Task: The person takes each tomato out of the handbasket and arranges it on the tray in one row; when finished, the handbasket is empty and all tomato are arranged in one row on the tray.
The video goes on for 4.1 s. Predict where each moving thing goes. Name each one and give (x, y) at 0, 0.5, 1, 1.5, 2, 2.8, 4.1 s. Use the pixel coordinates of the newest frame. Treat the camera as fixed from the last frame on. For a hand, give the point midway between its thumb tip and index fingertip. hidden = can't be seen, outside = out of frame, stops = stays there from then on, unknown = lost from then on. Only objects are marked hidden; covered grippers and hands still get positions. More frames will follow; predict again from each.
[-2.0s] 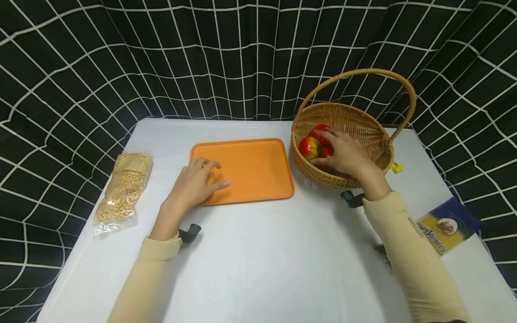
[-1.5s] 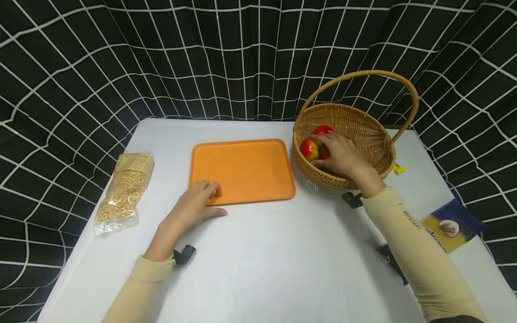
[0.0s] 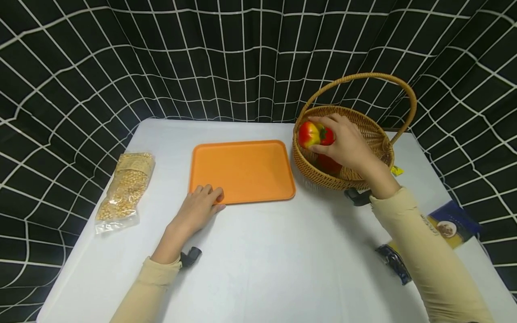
yellow-red tomato with green stem: (309, 135) (263, 137) (228, 154) (206, 165) (202, 165) stops
right hand: (315, 134) (267, 135) (230, 154) (208, 164) (203, 165) (243, 141) (333, 144)

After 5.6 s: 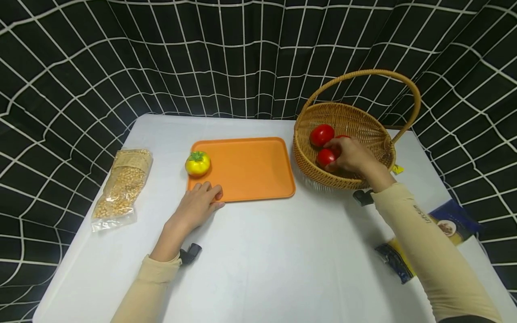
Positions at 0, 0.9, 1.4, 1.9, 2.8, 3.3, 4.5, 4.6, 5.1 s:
red tomato: (326, 158) (303, 129) (257, 144) (236, 152) (224, 160) stops
right hand: (331, 158) (304, 129) (257, 143) (237, 151) (225, 159) (221, 158) (274, 136) (285, 135) (331, 133)

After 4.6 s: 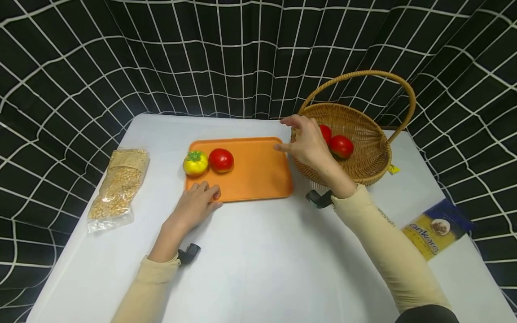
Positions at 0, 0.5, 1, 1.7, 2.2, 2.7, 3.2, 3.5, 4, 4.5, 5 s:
red tomato: (341, 146) (341, 146) (341, 146) (341, 144) (342, 144) (342, 144) (343, 142) (344, 139) (346, 135) (326, 133) (296, 139)
right hand: (283, 135) (329, 133) (346, 138) (350, 144) (348, 145) (349, 145) (349, 142) (350, 138) (351, 135) (331, 133) (301, 139)

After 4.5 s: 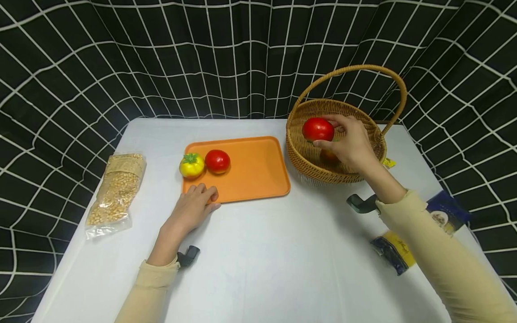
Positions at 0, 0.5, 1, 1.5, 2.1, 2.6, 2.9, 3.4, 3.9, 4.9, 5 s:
red tomato: (318, 130) (288, 137) (255, 145) (244, 155) (243, 157) stops
right hand: (325, 130) (295, 137) (261, 145) (249, 155) (248, 157) (247, 158) (247, 157) (246, 143) (273, 124) (335, 124) (335, 126)

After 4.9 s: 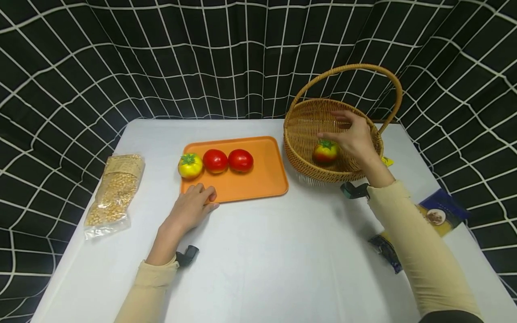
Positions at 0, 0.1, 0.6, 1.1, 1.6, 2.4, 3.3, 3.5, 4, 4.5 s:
yellow-red tomato with green stem: (326, 153) (326, 153) (326, 153) (324, 152) (323, 151) (327, 144) (317, 129) (306, 125) (274, 128) (261, 136)
right hand: (332, 123) (332, 125) (331, 137) (330, 146) (329, 149) (331, 142) (319, 127) (311, 123) (282, 126) (269, 135)

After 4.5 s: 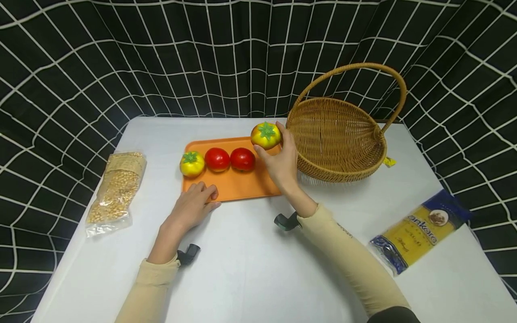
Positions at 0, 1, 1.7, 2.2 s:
yellow-red tomato with green stem: (266, 135) (267, 151) (268, 155) (268, 155)
right hand: (272, 134) (273, 150) (274, 154) (274, 154)

